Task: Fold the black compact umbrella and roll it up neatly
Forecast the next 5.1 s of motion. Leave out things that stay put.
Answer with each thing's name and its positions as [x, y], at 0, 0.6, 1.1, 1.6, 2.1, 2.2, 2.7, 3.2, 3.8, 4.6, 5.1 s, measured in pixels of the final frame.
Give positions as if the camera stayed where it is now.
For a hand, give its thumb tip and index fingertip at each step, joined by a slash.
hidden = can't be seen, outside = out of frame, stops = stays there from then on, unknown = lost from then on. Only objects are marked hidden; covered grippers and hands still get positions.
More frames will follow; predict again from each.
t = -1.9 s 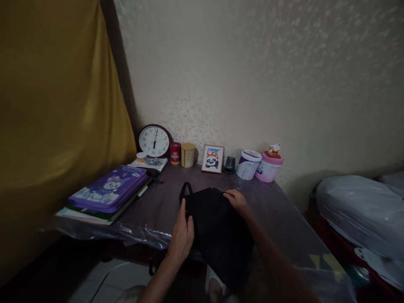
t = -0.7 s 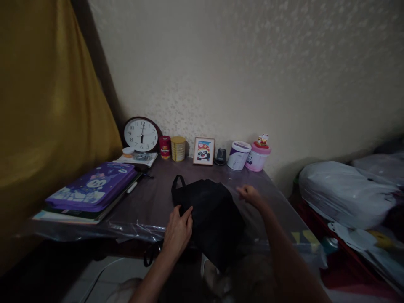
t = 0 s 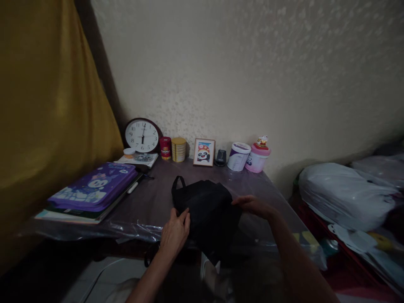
black compact umbrella: [208, 214] [207, 214] [207, 213] [209, 213] [208, 214] [209, 214] [208, 199] [202, 199] [204, 204] [209, 214] [209, 215]
left hand: [188, 215]/[190, 209] [188, 215]/[189, 209] [185, 211]/[184, 200] [200, 224]/[202, 209] [196, 225]/[194, 208] [194, 223]/[193, 207] [180, 205]/[181, 195] [173, 204]/[170, 191] [177, 208]/[179, 196] [182, 213]/[183, 204] [187, 216]/[183, 197]
right hand: [239, 208]/[233, 204] [225, 190]/[225, 190] [217, 187]/[216, 189] [216, 187]/[214, 187] [215, 192]/[212, 191] [219, 189]/[215, 188] [236, 186]/[234, 177] [231, 192]/[227, 189] [231, 183]/[229, 183] [217, 177]/[218, 180] [217, 179]/[216, 182]

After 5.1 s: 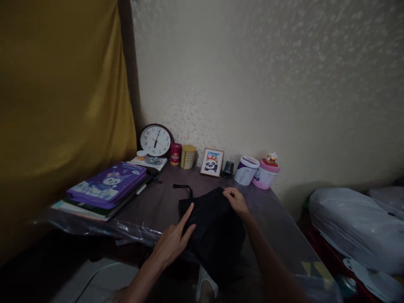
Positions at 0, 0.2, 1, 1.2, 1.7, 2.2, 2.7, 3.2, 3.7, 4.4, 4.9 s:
black compact umbrella: [215, 228] [216, 229] [217, 225] [210, 212] [207, 208] [204, 208] [202, 208] [202, 210] [203, 210] stops
left hand: [194, 225]/[190, 206] [193, 224]/[194, 209] [189, 219]/[193, 211] [187, 215]/[189, 206] [180, 212]/[182, 203] [177, 211]/[180, 203] [175, 211]/[177, 203] stops
right hand: [225, 191]/[223, 195] [222, 192]/[221, 191] [233, 186]/[230, 187] [231, 189]/[232, 192] [238, 195]/[237, 190] [237, 205]/[232, 196] [235, 206]/[233, 203] [237, 210]/[240, 209] [237, 198]/[235, 202] [240, 206]/[236, 200] [238, 201]/[236, 199]

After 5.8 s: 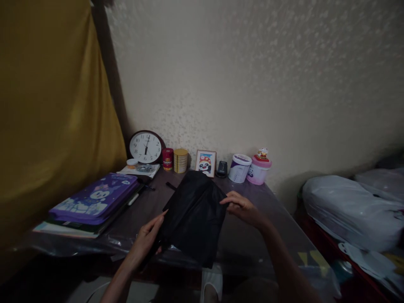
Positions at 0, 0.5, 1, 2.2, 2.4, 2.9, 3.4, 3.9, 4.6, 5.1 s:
black compact umbrella: [193, 215] [194, 215] [195, 215] [209, 228] [213, 234] [213, 230] [216, 231] [216, 229] [216, 227] [213, 226]
left hand: [166, 219]/[167, 213] [166, 218]/[167, 212] [171, 220]/[174, 212] [187, 234]/[177, 212] [189, 240]/[188, 219] [189, 235]/[194, 222] [187, 235]/[193, 226] [189, 234]/[194, 223] [191, 236]/[195, 225] [193, 243]/[191, 222]
right hand: [227, 208]/[221, 205] [227, 206]/[222, 206] [226, 200]/[225, 200] [219, 198]/[219, 199] [221, 200]/[220, 201] [203, 216]/[197, 215] [231, 191]/[226, 197] [229, 191]/[228, 198] [228, 193]/[227, 198] [223, 197]/[226, 195]

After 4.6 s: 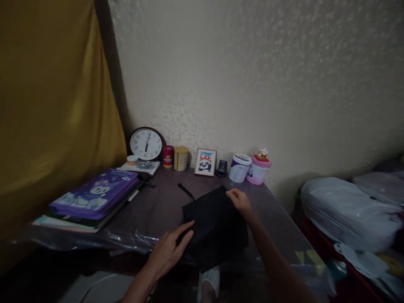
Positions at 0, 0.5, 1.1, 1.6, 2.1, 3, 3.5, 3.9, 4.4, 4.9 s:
black compact umbrella: [215, 225] [212, 224] [206, 211] [199, 210] [198, 212] [197, 208] [200, 214] [209, 220] [210, 221] [212, 225]
left hand: [191, 233]/[195, 222] [193, 240]/[191, 219] [181, 223]/[178, 211] [174, 217]/[171, 209] [170, 215]/[171, 210] [169, 214]/[169, 209] [175, 219]/[176, 212] [183, 229]/[186, 215] [189, 233]/[184, 221] [189, 233]/[182, 211]
right hand: [228, 192]/[226, 197] [223, 196]/[226, 194] [234, 192]/[232, 194] [229, 206]/[226, 193] [229, 201]/[228, 202] [229, 203]/[225, 203] [227, 197]/[225, 197] [221, 193]/[220, 192] [220, 194]/[218, 196] [224, 193]/[224, 195]

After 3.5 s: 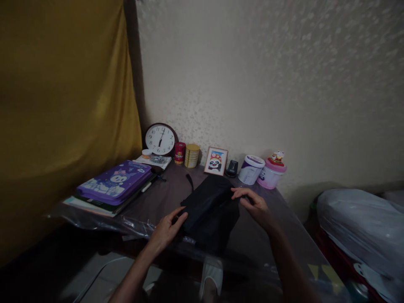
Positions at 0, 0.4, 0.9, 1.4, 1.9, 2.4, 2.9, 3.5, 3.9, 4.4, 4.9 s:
black compact umbrella: [210, 212] [219, 220] [219, 221] [221, 225] [224, 224] [221, 221] [217, 216] [218, 218] [218, 218] [218, 220] [221, 225]
left hand: [186, 214]/[186, 207] [193, 224]/[196, 212] [199, 229]/[194, 217] [198, 229]/[192, 207] [198, 226]/[201, 213] [195, 223]/[195, 208] [191, 222]/[193, 207] [192, 224]/[195, 209] [193, 224]/[196, 210] [194, 226]/[197, 211] [199, 232]/[204, 216]
right hand: [239, 199]/[236, 198] [232, 193]/[231, 192] [230, 194]/[229, 196] [235, 194]/[235, 196] [238, 197]/[236, 194] [227, 202]/[223, 197] [245, 191]/[242, 193] [239, 196]/[240, 200] [236, 194]/[237, 194] [220, 205]/[217, 204] [205, 211]/[206, 211]

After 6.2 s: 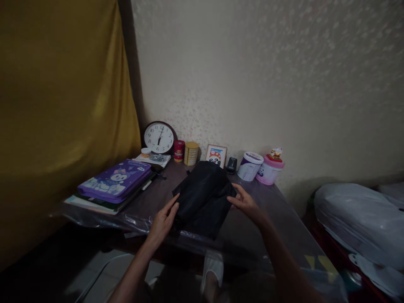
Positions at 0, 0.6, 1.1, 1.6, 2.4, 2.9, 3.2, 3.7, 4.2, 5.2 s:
black compact umbrella: [203, 199] [203, 200] [209, 204] [212, 209] [213, 206] [212, 206] [214, 209] [215, 214] stops
left hand: [178, 205]/[179, 195] [180, 206]/[180, 194] [187, 211]/[190, 201] [190, 213]/[194, 207] [193, 215]/[196, 205] [194, 219]/[191, 204] [195, 221]/[195, 206] [196, 221]/[195, 212] [191, 210]/[193, 207] [192, 209]/[195, 209]
right hand: [229, 198]/[229, 185] [230, 202]/[223, 196] [226, 191]/[225, 190] [219, 191]/[221, 180] [205, 200]/[202, 192] [209, 193]/[206, 191] [224, 185]/[226, 182] [224, 190]/[225, 191] stops

